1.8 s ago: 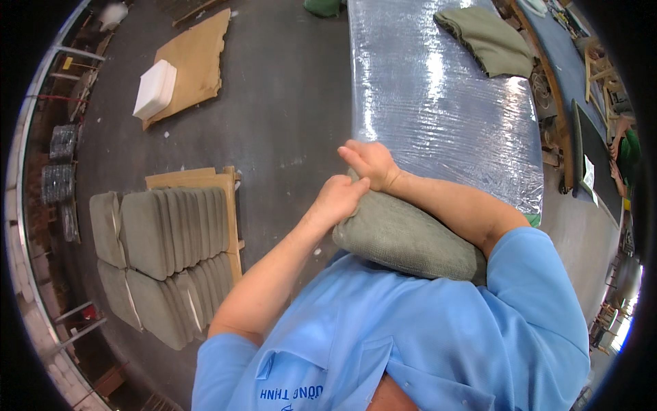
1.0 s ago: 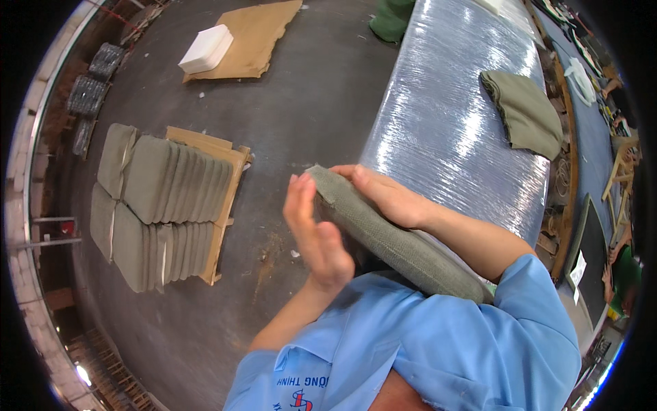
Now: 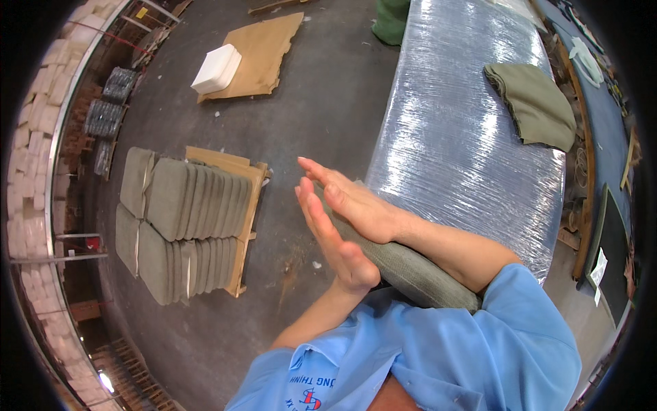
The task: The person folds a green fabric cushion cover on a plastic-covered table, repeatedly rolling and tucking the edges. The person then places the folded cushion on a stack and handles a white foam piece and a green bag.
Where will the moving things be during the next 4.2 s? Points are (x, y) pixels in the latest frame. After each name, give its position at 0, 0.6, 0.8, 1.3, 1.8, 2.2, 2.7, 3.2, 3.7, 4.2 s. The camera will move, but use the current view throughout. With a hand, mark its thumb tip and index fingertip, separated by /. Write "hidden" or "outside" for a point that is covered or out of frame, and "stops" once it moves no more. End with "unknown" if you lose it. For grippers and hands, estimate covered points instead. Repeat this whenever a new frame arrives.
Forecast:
green fabric-covered cushion: (402, 267) (419, 207) (416, 203) (418, 203) (421, 210) (402, 186) (407, 177) (398, 184) (394, 189) (401, 185)
left hand: (344, 249)/(309, 194) (356, 103)/(343, 76) (353, 119)/(354, 97) (391, 103)/(366, 87) (399, 151)/(374, 112) (336, 93)/(358, 91) (357, 76)/(381, 92) (345, 80)/(366, 101) (372, 86)/(371, 103) (390, 96)/(379, 99)
right hand: (329, 185)/(308, 165) (407, 75)/(388, 76) (408, 72)/(383, 66) (407, 80)/(380, 69) (420, 123)/(391, 96) (404, 77)/(387, 77) (400, 66)/(397, 92) (376, 66)/(378, 90) (376, 68)/(377, 91) (401, 67)/(395, 75)

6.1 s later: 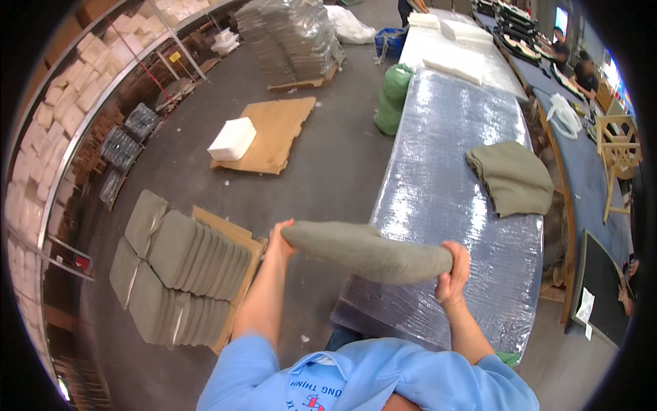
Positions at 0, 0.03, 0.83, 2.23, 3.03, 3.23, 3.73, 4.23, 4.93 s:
green fabric-covered cushion: (368, 253) (368, 249) (404, 292) (391, 287) (400, 293) (396, 303) (410, 295) (412, 298) (419, 306)
left hand: (291, 217)/(293, 218) (290, 220)/(293, 221) (332, 265)/(344, 270) (368, 310)/(354, 281) (348, 283)/(351, 262) (348, 258)/(355, 237) (412, 204)/(425, 202) (440, 205)/(453, 224) (447, 212)/(449, 215)
right hand: (442, 272)/(447, 243) (447, 261)/(447, 236) (470, 278)/(476, 266) (433, 254)/(439, 248) (404, 325)/(424, 299) (406, 341)/(436, 331) (372, 374)/(417, 356) (489, 258)/(484, 244) (471, 213)/(468, 226)

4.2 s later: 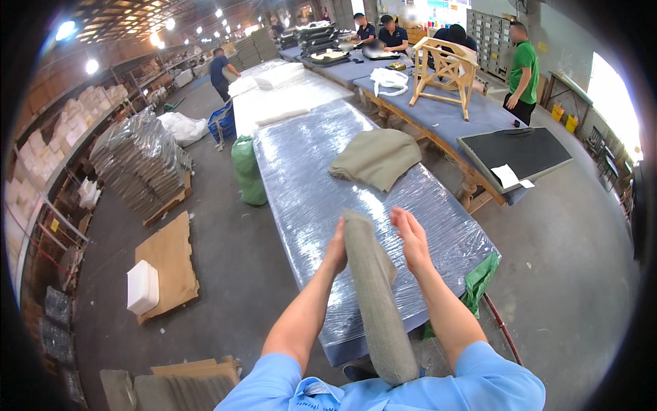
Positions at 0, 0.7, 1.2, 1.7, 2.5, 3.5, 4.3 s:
green fabric-covered cushion: (377, 296) (385, 293) (388, 295) (400, 296) (405, 287) (404, 293) (414, 304)
left hand: (339, 216)/(360, 223) (347, 216)/(350, 216) (358, 215)/(369, 223) (365, 208)/(375, 218) (382, 193)/(390, 205) (400, 198)/(404, 208) (411, 218)/(417, 229)
right hand: (400, 216)/(390, 213) (364, 202)/(370, 213) (360, 192)/(376, 207) (369, 187)/(376, 196) (396, 178)/(399, 189) (409, 184)/(408, 193) (416, 195)/(420, 210)

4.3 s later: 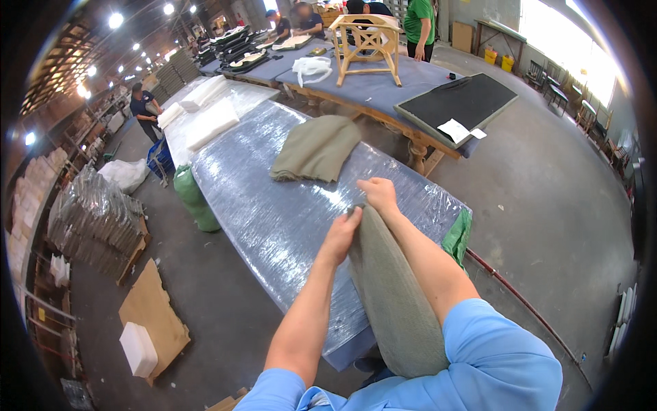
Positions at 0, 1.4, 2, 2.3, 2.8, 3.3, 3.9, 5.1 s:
green fabric-covered cushion: (392, 293) (389, 264) (381, 269) (381, 273) (375, 273) (360, 287) (348, 282) (334, 280)
left hand: (359, 208)/(369, 216) (353, 185)/(352, 200) (351, 177)/(358, 191) (348, 184)/(357, 198) (342, 230)/(344, 213) (349, 249)/(361, 239) (336, 238)/(329, 209) (333, 302)/(292, 264)
right hand: (358, 181)/(367, 195) (355, 179)/(365, 190) (354, 180)/(361, 192) (352, 175)/(355, 185) (340, 174)/(346, 187) (321, 183)/(329, 196) (369, 236)/(361, 233) (337, 177)/(333, 177)

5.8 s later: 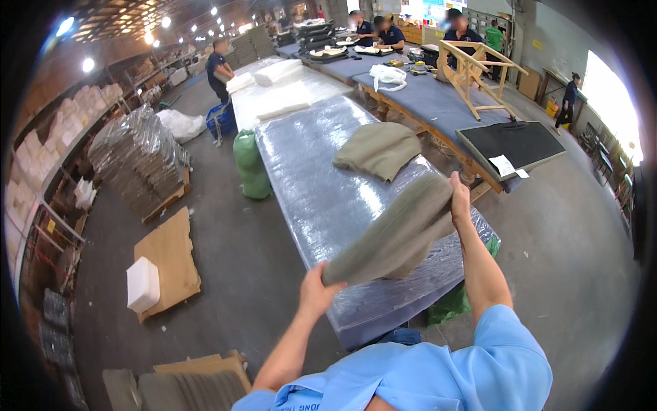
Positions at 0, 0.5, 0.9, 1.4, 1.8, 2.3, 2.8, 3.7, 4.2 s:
green fabric-covered cushion: (395, 232) (376, 255) (374, 258) (372, 279) (366, 295) (352, 281) (351, 289) (256, 366) (192, 386)
left hand: (344, 284)/(329, 263) (335, 279)/(315, 260) (339, 294)/(317, 276) (341, 312)/(350, 304) (340, 311)/(356, 304) (329, 326)/(317, 315) (331, 324)/(323, 336) (248, 401)/(260, 409) outside
right hand: (453, 173)/(441, 182) (436, 196)/(431, 200) (440, 191)/(434, 197) (461, 214)/(453, 216) (464, 234)/(459, 239) (431, 275)/(432, 266) (399, 264)/(403, 267) (278, 328)/(291, 328) (191, 346)/(199, 345)

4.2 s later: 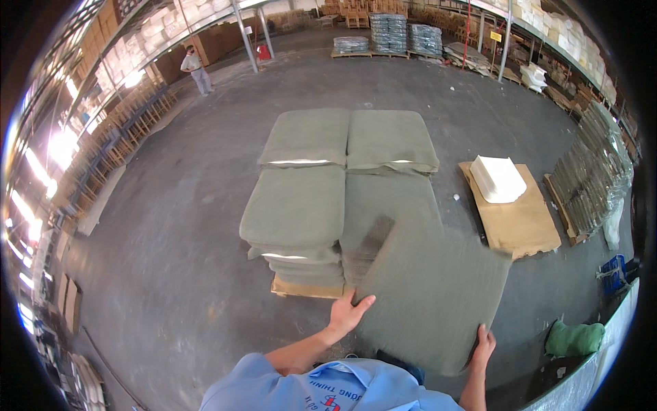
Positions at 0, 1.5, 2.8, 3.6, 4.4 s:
green fabric-covered cushion: (433, 293) (390, 215) (394, 126) stops
left hand: (374, 297)/(362, 287) (350, 230)/(348, 212) (467, 233)/(464, 232) (459, 195)/(459, 201) (485, 178)/(484, 191)
right hand: (483, 326)/(477, 327) (439, 227)/(449, 228) (524, 298)/(520, 303) (499, 189)/(495, 197) (508, 184)/(505, 188)

